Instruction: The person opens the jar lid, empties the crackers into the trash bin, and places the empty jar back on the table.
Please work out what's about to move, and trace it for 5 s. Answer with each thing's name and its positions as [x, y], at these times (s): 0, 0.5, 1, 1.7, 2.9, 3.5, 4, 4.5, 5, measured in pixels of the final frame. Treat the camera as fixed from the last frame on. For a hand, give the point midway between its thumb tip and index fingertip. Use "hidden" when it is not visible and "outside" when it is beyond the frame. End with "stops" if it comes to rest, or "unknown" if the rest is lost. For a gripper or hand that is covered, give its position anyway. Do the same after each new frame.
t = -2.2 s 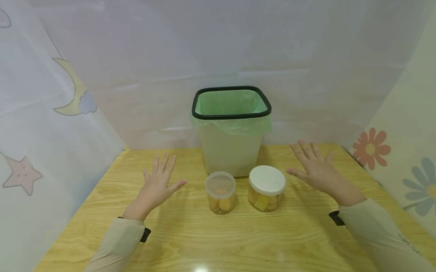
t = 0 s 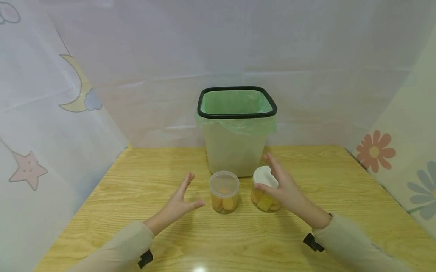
left hand: [201, 187] [206, 191] [212, 192] [215, 190] [223, 191] stops
right hand: [266, 169] [247, 180] [237, 183] [234, 184] unknown

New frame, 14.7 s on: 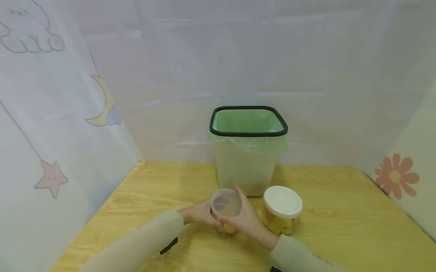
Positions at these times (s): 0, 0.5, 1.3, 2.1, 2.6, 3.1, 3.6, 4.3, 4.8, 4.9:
translucent round jar lid: [226, 203] [228, 199] [241, 198] [253, 197] [264, 195] [276, 194] [297, 193] [318, 192] [332, 193] [334, 193]
right hand: [232, 202] [234, 198] [246, 198] [259, 196] [269, 195] [281, 195] [305, 193] [326, 193] [341, 192] [343, 192]

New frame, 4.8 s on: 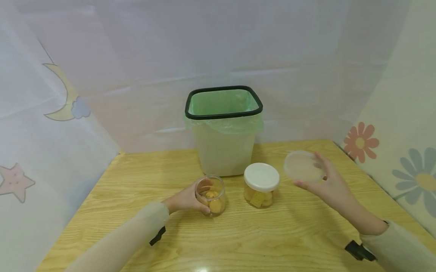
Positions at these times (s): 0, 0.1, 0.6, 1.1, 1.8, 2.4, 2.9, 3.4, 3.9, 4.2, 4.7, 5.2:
small clear jar of crackers: [211, 196] [211, 196] [211, 197] [211, 197] [210, 196] [210, 196] [210, 195] [209, 194] [206, 195] [203, 195] [197, 191] [191, 186]
translucent round jar lid: [304, 167] [306, 167] [313, 170] [318, 175] [317, 182] [314, 186] [310, 190] [310, 191] stops
left hand: [215, 195] [215, 195] [215, 195] [216, 196] [215, 197] [214, 196] [214, 195] [213, 193] [209, 194] [207, 193] [202, 190] [196, 185]
right hand: [312, 165] [314, 166] [321, 168] [326, 174] [326, 180] [321, 184] [316, 188] [316, 191] [318, 193] [316, 180] [311, 160] [304, 137]

